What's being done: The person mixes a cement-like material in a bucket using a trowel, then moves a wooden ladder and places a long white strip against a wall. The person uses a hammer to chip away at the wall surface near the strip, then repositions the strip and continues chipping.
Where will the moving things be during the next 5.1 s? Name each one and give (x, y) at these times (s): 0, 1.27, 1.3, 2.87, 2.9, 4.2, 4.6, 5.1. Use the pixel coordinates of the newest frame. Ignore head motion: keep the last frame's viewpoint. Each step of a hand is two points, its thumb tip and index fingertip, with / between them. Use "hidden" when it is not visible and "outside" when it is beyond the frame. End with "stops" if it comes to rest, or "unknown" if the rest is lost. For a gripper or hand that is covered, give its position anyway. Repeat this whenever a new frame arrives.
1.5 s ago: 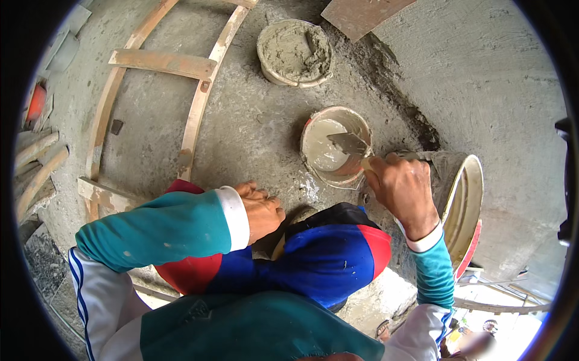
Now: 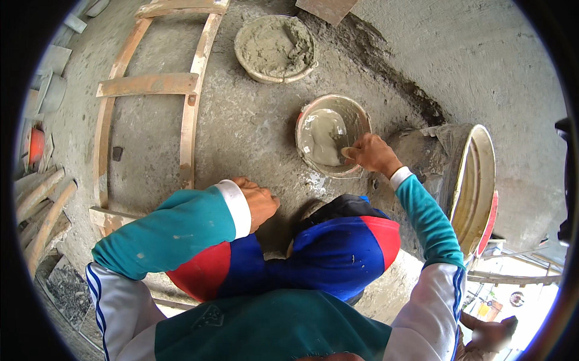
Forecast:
trowel with wooden handle: (345, 151) (344, 142) (347, 141) (393, 209) (391, 208) (279, 70) stops
left hand: (248, 215)/(259, 205) (250, 213)/(260, 204) (250, 213)/(260, 205) (197, 312)/(195, 302) (205, 315)/(201, 305) unknown
right hand: (348, 153)/(355, 156) (353, 138)/(351, 139) (358, 136)/(354, 136) (408, 203)/(403, 209) (409, 204)/(403, 210) (358, 62)/(368, 85) (61, 106)/(122, 62) unknown

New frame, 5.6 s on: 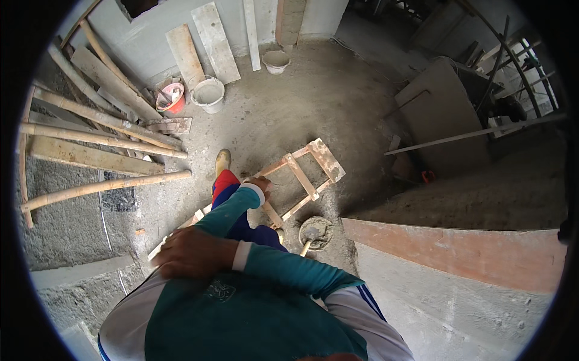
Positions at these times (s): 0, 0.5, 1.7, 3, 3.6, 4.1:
wooden ladder: (269, 210) (269, 210) (269, 210) (262, 203) (265, 203) (272, 191)
left hand: (266, 194)/(267, 186) (223, 130)/(223, 131) (306, 64)/(304, 66) (336, 62)/(346, 66) (336, 77)/(344, 81) (348, 123)/(345, 125)
right hand: (171, 286)/(163, 271) (295, 128)/(300, 134) (309, 134)/(306, 137) (299, 173)/(287, 179) (303, 170)/(295, 174) (313, 156)/(304, 160)

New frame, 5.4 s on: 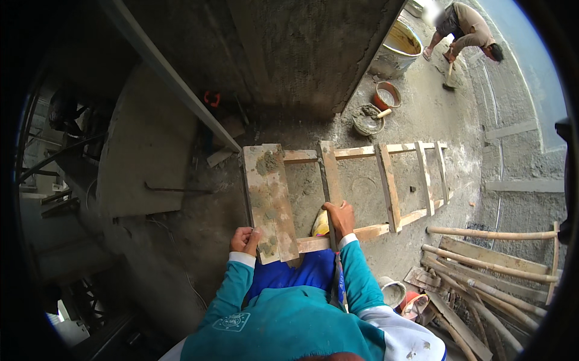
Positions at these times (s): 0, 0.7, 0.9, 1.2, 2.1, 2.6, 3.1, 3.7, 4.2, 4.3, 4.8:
wooden ladder: (387, 187) (393, 197) (393, 213) (377, 235) (520, 190) (529, 183) (539, 176) (543, 175) (551, 185) (549, 187) (549, 195)
left hand: (256, 230)/(252, 230) (245, 215)/(242, 219) (241, 215)/(246, 218) (252, 229)/(263, 219) (463, 278)/(480, 238) (473, 178)/(472, 166) (537, 142)/(536, 127) (552, 138)/(549, 137) (563, 154)/(559, 153) (562, 158)/(559, 158) (560, 170)/(556, 168)
right hand: (327, 207)/(335, 207) (325, 209)/(332, 206) (341, 233)/(362, 217) (307, 266)/(328, 265) (552, 244)/(558, 254) unknown

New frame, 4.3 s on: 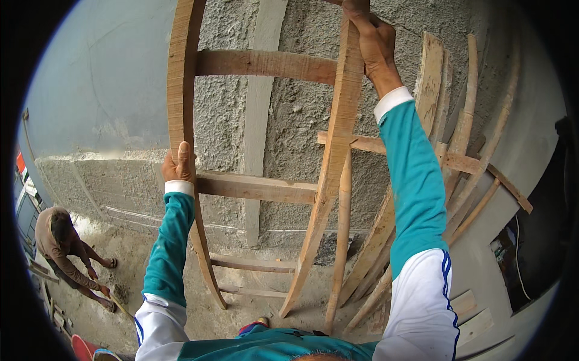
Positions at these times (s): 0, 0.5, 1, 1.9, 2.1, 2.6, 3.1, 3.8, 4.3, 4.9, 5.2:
wooden ladder: (257, 185) (268, 156) (262, 165) hidden hidden hidden hidden hidden hidden hidden hidden
left hand: (182, 138)/(186, 145) (220, 119)/(217, 128) unknown
right hand: (345, 7)/(346, 16) (330, 62)/(342, 64) outside outside outside outside outside unknown

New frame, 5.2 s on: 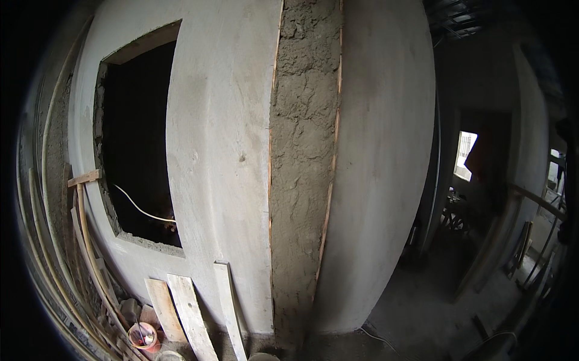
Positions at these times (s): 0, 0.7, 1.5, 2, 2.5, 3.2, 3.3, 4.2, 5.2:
long white straightedge strip: (229, 311) (229, 311) (229, 311) (229, 311) (229, 311) (229, 311) (229, 311) (227, 316) (170, 268)
left hand: (272, 358)/(274, 355) (261, 352)/(263, 347) (243, 341)/(250, 337) outside outside (203, 336)/(202, 333) (210, 328)/(209, 324) (228, 301)/(214, 293) (111, 224)/(142, 205)
right hand: (320, 360)/(323, 358) (306, 351)/(308, 349) outside/(287, 359) outside outside outside outside outside (203, 354)/(221, 331)

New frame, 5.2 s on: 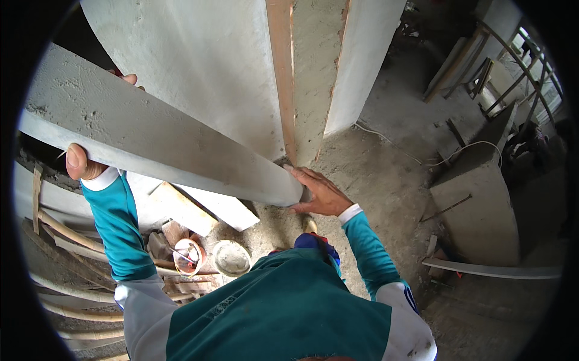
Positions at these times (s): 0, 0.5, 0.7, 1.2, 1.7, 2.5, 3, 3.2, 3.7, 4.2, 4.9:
long white straightedge strip: (181, 144) outside hidden hidden hidden hidden hidden hidden hidden hidden (317, 14)
left hand: (78, 155)/(105, 77) (74, 108)/(94, 49) (141, 75)/(130, 48) (203, 142)/(194, 139) (243, 195)/(238, 195) (265, 189)/(260, 188) (261, 188)/(258, 187) (266, 193)/(262, 191) (290, 206)/(284, 204) (295, 211)/(289, 209) (302, 208)/(295, 208)
right hand: (291, 212)/(289, 168) (383, 73)/(396, 35) unknown

